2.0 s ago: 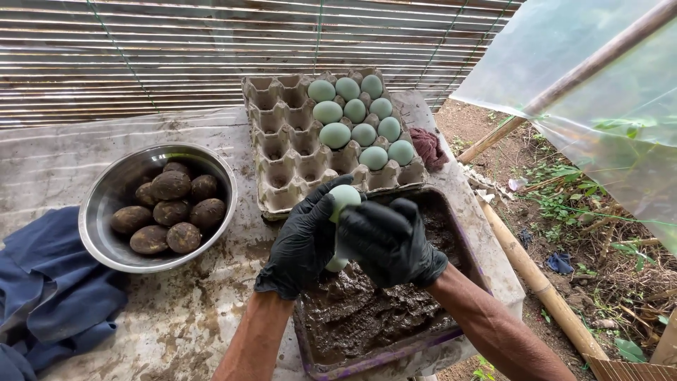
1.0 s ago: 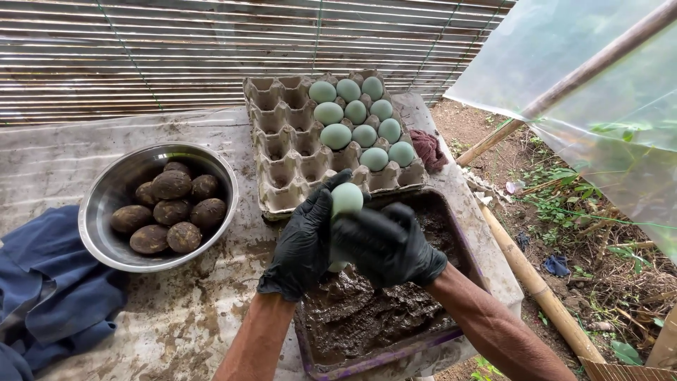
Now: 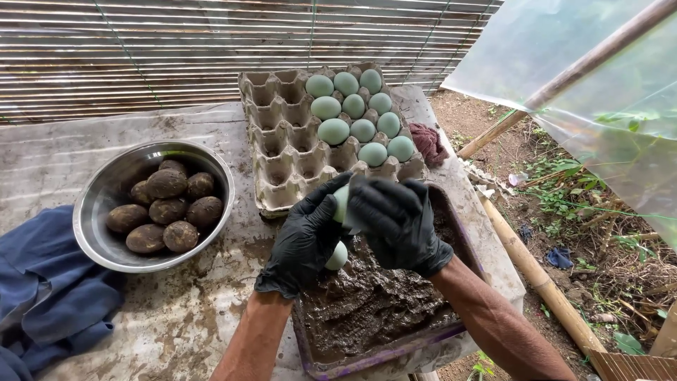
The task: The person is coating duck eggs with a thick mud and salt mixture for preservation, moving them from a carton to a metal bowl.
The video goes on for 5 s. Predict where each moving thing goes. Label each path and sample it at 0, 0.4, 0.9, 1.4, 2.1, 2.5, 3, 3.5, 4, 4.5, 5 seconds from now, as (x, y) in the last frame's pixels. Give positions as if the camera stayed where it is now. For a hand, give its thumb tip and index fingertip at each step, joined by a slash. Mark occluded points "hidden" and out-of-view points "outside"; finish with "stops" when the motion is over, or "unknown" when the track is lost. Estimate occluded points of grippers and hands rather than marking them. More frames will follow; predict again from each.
small dark piece of sandpaper: (358, 207) (352, 213) (353, 207) (338, 226) (351, 213) (336, 231) (355, 211) (343, 221) (344, 222) (348, 215) (346, 214)
right hand: (366, 232)/(351, 203) (362, 241)/(345, 214) (359, 235)/(346, 206) (357, 244)/(334, 233) (373, 233)/(344, 217) (343, 245)/(327, 235) (365, 226)/(348, 211) (358, 217)/(338, 213) (354, 220)/(334, 217) (363, 221)/(338, 216) (371, 225)/(338, 219)

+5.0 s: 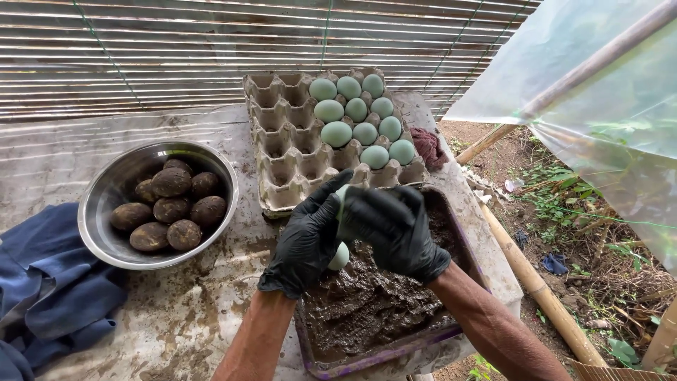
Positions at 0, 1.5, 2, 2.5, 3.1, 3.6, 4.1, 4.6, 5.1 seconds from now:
small dark piece of sandpaper: (349, 215) (346, 220) (356, 211) (345, 224) (343, 223) (359, 212) (342, 224) (363, 204) (340, 227)
right hand: (373, 227)/(341, 219) (366, 224)/(340, 221) (382, 223)/(349, 210) (358, 227)/(335, 221) (352, 233)/(331, 230) (373, 223)/(352, 206) (353, 230)/(336, 227) (379, 220)/(354, 202) (353, 236)/(332, 235)

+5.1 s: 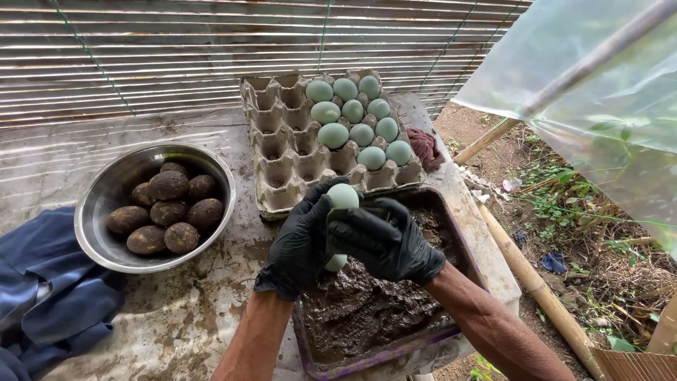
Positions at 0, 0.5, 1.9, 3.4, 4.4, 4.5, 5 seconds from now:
small dark piece of sandpaper: (337, 229) (352, 214) (356, 207) (343, 222) (344, 224) (342, 226) (358, 210)
right hand: (350, 238)/(329, 237) (366, 217)/(347, 213) (370, 222)/(348, 210) (366, 235)/(329, 232) (361, 237)/(332, 234) (354, 234)/(334, 224) (377, 224)/(351, 209)

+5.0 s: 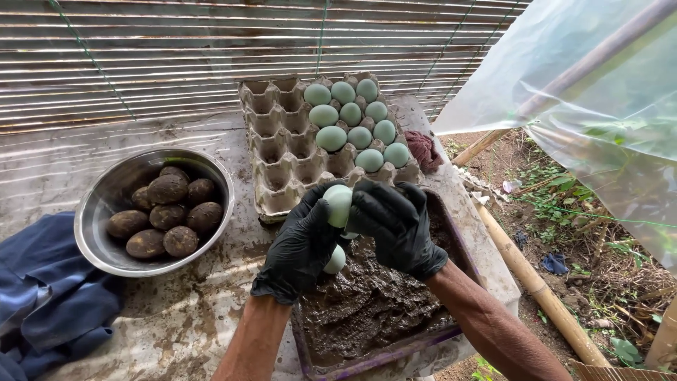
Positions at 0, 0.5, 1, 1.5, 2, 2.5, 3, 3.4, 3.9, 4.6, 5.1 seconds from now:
pale blue-green duck egg: (337, 205) (335, 199) (335, 203) (333, 198) (337, 198) (340, 200) (339, 208) (335, 203) (337, 201) (333, 195) (326, 194)
small dark piece of sandpaper: (355, 212) (335, 233) (349, 217) (350, 211) (341, 224) (338, 223) (350, 208) (342, 214) (352, 202) (332, 226) (344, 211)
left hand: (325, 197)/(337, 179) (323, 195)/(333, 178) (328, 195)/(336, 184) (321, 193)/(329, 180) (323, 192)/(331, 178) (326, 195)/(335, 176) (332, 194)/(342, 179) (333, 195)/(342, 180) (326, 193)/(338, 171) (317, 185)/(332, 165) (311, 187)/(322, 171)
right hand: (374, 225)/(349, 210) (343, 245)/(328, 234) (357, 223)/(347, 217) (370, 219)/(348, 214) (361, 228)/(334, 231) (349, 234)/(327, 231) (372, 226)/(344, 211) (369, 225)/(334, 217) (369, 222)/(339, 214) (342, 240)/(319, 235) (363, 220)/(331, 209)

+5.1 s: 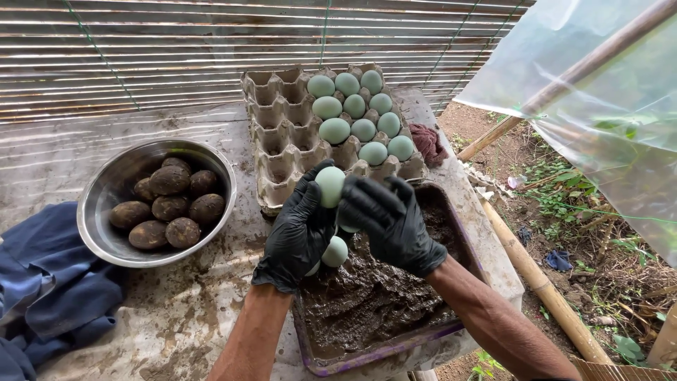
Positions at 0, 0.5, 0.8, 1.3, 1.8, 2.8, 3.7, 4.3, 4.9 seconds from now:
pale blue-green duck egg: (330, 187) (345, 197) (341, 193) (337, 190) (334, 187) (334, 187) (335, 193) (336, 188) (338, 188)
small dark piece of sandpaper: (348, 204) (353, 176) (352, 190) (335, 196) (343, 187) (334, 208) (351, 198) (339, 219) (338, 213)
left hand: (315, 180)/(327, 164) (335, 188)/(342, 167) (332, 189)/(341, 164) (336, 184)/(340, 161) (328, 184)/(335, 164) (320, 177)/(339, 183) (322, 180)/(341, 174) (334, 187)/(346, 178) (324, 180)/(337, 179)
right hand: (367, 214)/(335, 203) (362, 200)/(342, 178) (367, 202)/(339, 191) (362, 204)/(321, 195) (365, 197)/(327, 180) (350, 226)/(324, 225) (369, 207)/(338, 195) (361, 220)/(334, 218) (359, 222)/(338, 219)

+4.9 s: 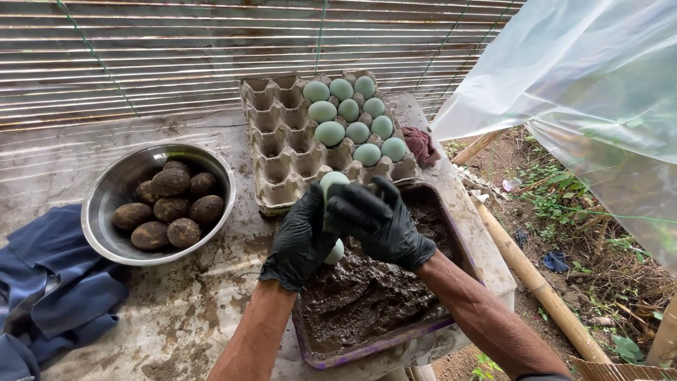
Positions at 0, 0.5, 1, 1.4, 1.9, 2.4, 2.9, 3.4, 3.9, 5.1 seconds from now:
small dark piece of sandpaper: (335, 213) (349, 197) (354, 190) (335, 213) (349, 192) (341, 200) (343, 202) (344, 196) (341, 208) (343, 201)
left hand: (320, 180)/(334, 179) (315, 177)/(335, 178) (318, 183)/(331, 177) (319, 176)/(334, 172) (324, 180)/(334, 164) (342, 187)/(347, 167) (319, 184)/(329, 166) (338, 190)/(346, 174) (316, 181)/(327, 163) (321, 181)/(332, 165)
right hand: (356, 221)/(335, 219) (357, 222)/(335, 216) (375, 208)/(349, 191) (354, 221)/(329, 216) (359, 215)/(333, 209) (370, 210)/(333, 202) (369, 204)/(336, 202) (365, 212)/(335, 193) (367, 211)/(331, 206) (364, 218)/(334, 203)

